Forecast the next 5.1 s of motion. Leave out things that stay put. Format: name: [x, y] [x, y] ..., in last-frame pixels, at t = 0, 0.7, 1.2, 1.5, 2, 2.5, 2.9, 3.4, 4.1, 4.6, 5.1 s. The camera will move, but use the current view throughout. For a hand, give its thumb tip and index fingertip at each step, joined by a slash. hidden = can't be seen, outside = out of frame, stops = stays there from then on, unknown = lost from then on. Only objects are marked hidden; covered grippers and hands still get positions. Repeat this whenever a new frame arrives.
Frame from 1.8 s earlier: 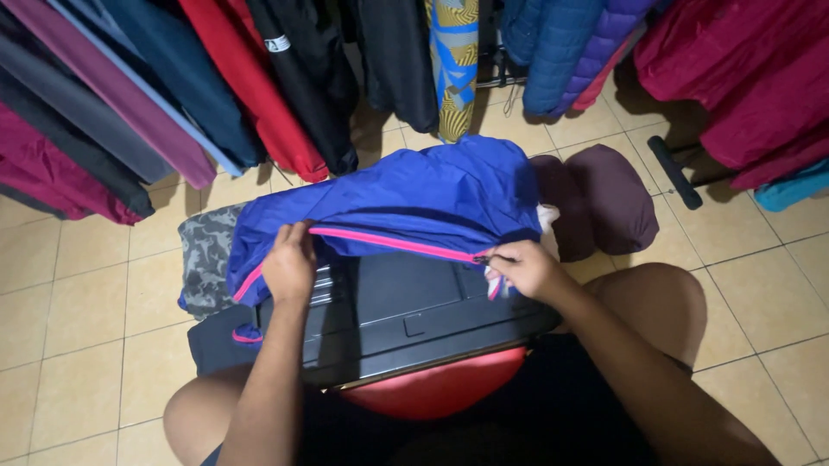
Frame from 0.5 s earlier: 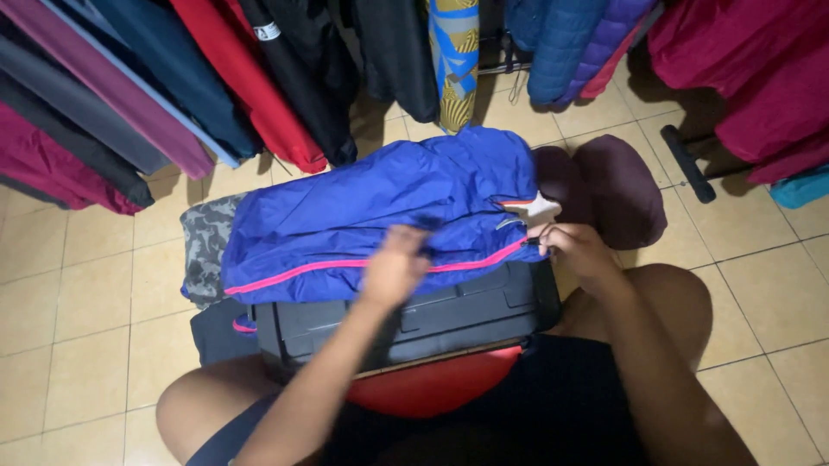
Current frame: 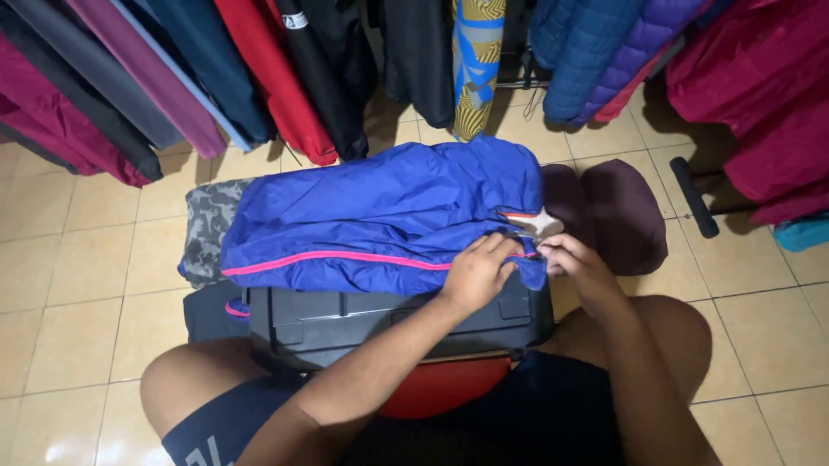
blue jacket with pink zipper: [385, 220] [404, 217] [402, 217] [397, 217] [401, 217] [401, 217] [402, 216] [401, 216] [400, 216] [398, 219] [406, 224]
left hand: [515, 266]/[517, 252] [508, 271]/[509, 277] [482, 271]/[491, 282] [487, 278]/[496, 260] [492, 274]/[503, 264] [518, 291]/[530, 286] [529, 272]/[528, 261] [511, 259]/[517, 254] [512, 259]/[500, 252] [503, 286]/[504, 268] [331, 280]/[325, 240]
right hand: [541, 249]/[538, 245] [529, 247]/[527, 254] [513, 258]/[516, 253] [510, 274]/[509, 255] [525, 259]/[530, 270] [530, 238]/[529, 247] [520, 252]/[518, 242] [516, 258]/[516, 239] [521, 255]/[519, 244] [503, 269]/[504, 253] [575, 262]/[578, 246]

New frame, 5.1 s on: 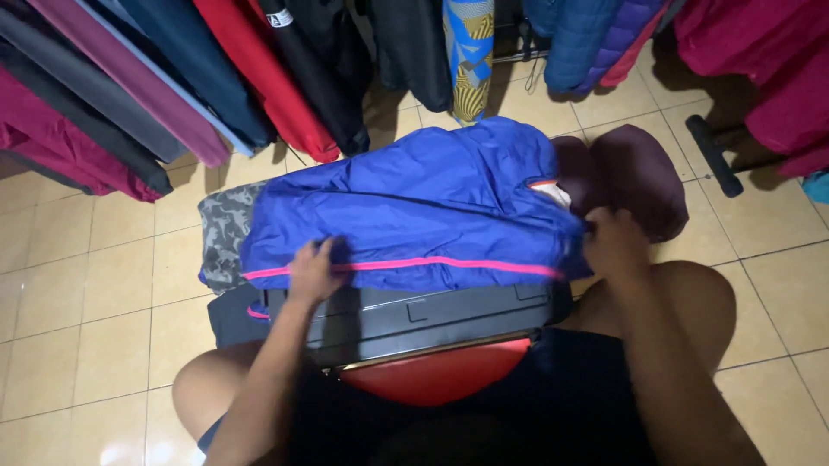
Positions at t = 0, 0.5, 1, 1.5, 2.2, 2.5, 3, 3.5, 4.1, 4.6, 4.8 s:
blue jacket with pink zipper: [412, 214] [406, 210] [420, 191] [367, 180] [373, 166] [353, 117] [383, 212] [380, 238] [392, 230] [389, 229] [383, 225]
left hand: [344, 276]/[334, 238] [284, 264]/[273, 254] [245, 288]/[243, 264] [178, 277]/[180, 260] [94, 215]/[84, 206] [90, 254]/[95, 255] [140, 320]/[133, 315] [157, 335]/[158, 336] [262, 333]/[248, 322] [282, 308]/[286, 299] [265, 301]/[267, 294]
right hand: [589, 236]/[590, 219] [510, 268]/[507, 252] [660, 157]/[653, 137] [631, 161]/[617, 157] [668, 52]/[665, 47] [616, 149]/[635, 126] [651, 222]/[655, 193] [579, 258]/[581, 233] [561, 274]/[567, 243] [499, 282]/[486, 264] [521, 258]/[514, 242]

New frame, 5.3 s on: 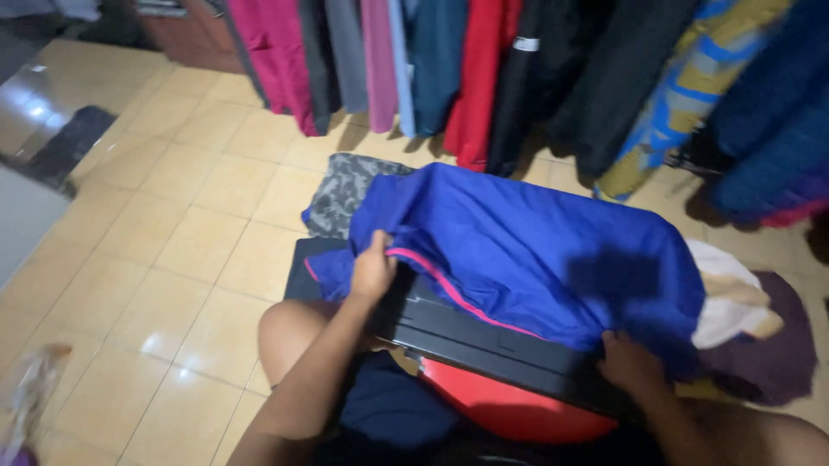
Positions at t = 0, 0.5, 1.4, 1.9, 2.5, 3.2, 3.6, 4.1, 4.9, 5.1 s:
blue jacket with pink zipper: [525, 256] [504, 256] [508, 246] [511, 247] [524, 232] [485, 211] [498, 225] [473, 249] [519, 263] [529, 264]
left hand: [389, 255]/[388, 243] [408, 266]/[402, 254] [400, 254]/[405, 239] [337, 249]/[332, 240] [348, 277]/[353, 270] [274, 235]/[274, 230] [275, 236]/[268, 236] [258, 174]/[249, 162] [462, 349]/[484, 311] [385, 324]/[381, 272]
right hand: [600, 361]/[607, 347] [425, 259]/[413, 243] [515, 322]/[529, 283] [470, 304]/[485, 299] [615, 190]/[617, 176] [561, 262]/[576, 262] [540, 274]/[555, 274] [443, 376]/[463, 369] [565, 322]/[569, 314] [620, 283]/[631, 273]

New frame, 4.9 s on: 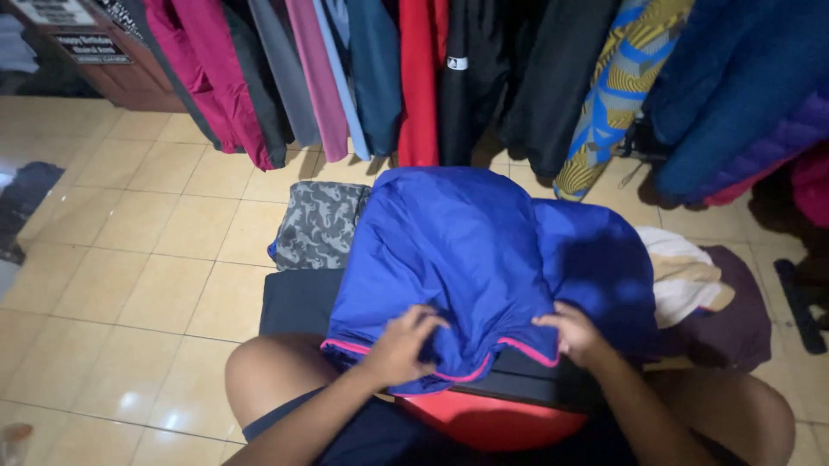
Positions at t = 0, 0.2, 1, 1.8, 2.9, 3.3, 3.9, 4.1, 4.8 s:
blue jacket with pink zipper: [479, 272] [489, 272] [498, 251] [496, 259] [465, 275] [483, 276] [482, 284] [482, 280] [488, 279]
left hand: [431, 367]/[447, 326] [356, 351]/[346, 299] [289, 259]/[287, 254] [291, 285]/[287, 269] [254, 322]/[239, 324] [416, 378]/[429, 334] [402, 380]/[412, 349] [411, 365]/[421, 360] [648, 409]/[622, 380]
right hand: [533, 323]/[536, 314] [576, 279]/[586, 267] [647, 316]/[658, 273] [668, 295]/[676, 321] [562, 356]/[574, 359] [559, 357]/[575, 365] [578, 388]/[587, 390] [590, 377]/[606, 383] [663, 299]/[688, 307]

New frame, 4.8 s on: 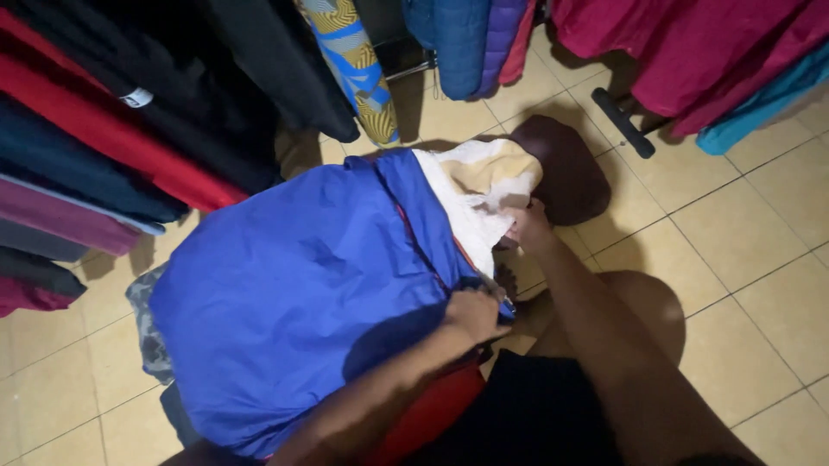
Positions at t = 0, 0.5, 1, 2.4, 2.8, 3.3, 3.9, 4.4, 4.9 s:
blue jacket with pink zipper: [330, 291] [342, 285] [342, 286] [336, 282] [334, 278] [337, 274] [336, 277] stops
left hand: [515, 326]/[490, 308] [527, 352]/[524, 347] [455, 198]/[437, 197] [384, 189]/[383, 155] [389, 185]/[381, 152] [466, 194]/[463, 195] [427, 220]/[434, 218] [451, 266]/[471, 239] [437, 286]/[433, 283]
right hand: [494, 206]/[522, 197] [535, 188]/[538, 196] [590, 141]/[575, 137] [407, 222]/[401, 217] [405, 248]/[403, 248] [452, 294]/[445, 287] [471, 262]/[488, 258] [494, 250]/[502, 259] [486, 251]/[487, 254]

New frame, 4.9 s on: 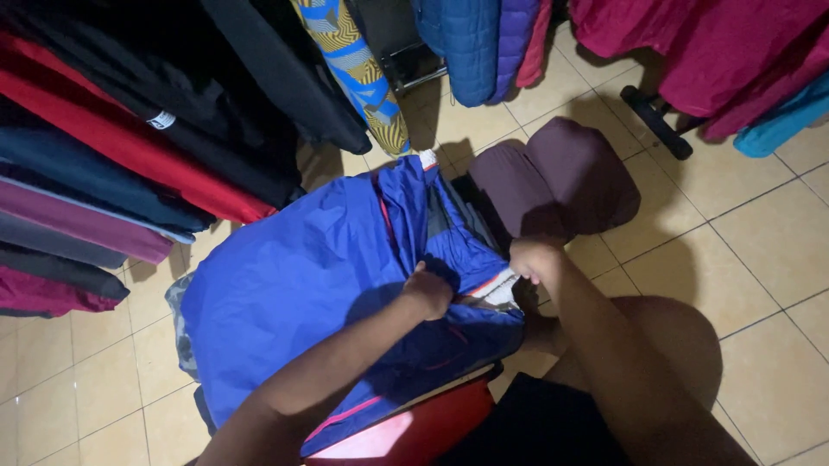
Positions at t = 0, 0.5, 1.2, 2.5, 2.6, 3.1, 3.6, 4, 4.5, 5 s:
blue jacket with pink zipper: [347, 298] [339, 292] [355, 277] [355, 283] [354, 283] [358, 278] [358, 282] [355, 282] [363, 273] [362, 280]
left hand: [445, 302]/[442, 299] [419, 202]/[406, 177] [400, 123]/[388, 122] [408, 143]/[404, 152] [384, 160]/[379, 163] [402, 147]/[390, 149] [414, 136]/[412, 132] [388, 159]/[383, 161] [377, 115]/[373, 100] [436, 146]/[438, 138]
right hand: [496, 266]/[498, 269] [453, 271]/[459, 275] [469, 295]/[479, 290] [482, 281]/[494, 291] [482, 288]/[493, 286] [498, 279]/[499, 279] [462, 245]/[479, 222] [489, 236]/[493, 234] [454, 245]/[457, 241] [491, 268]/[496, 270]

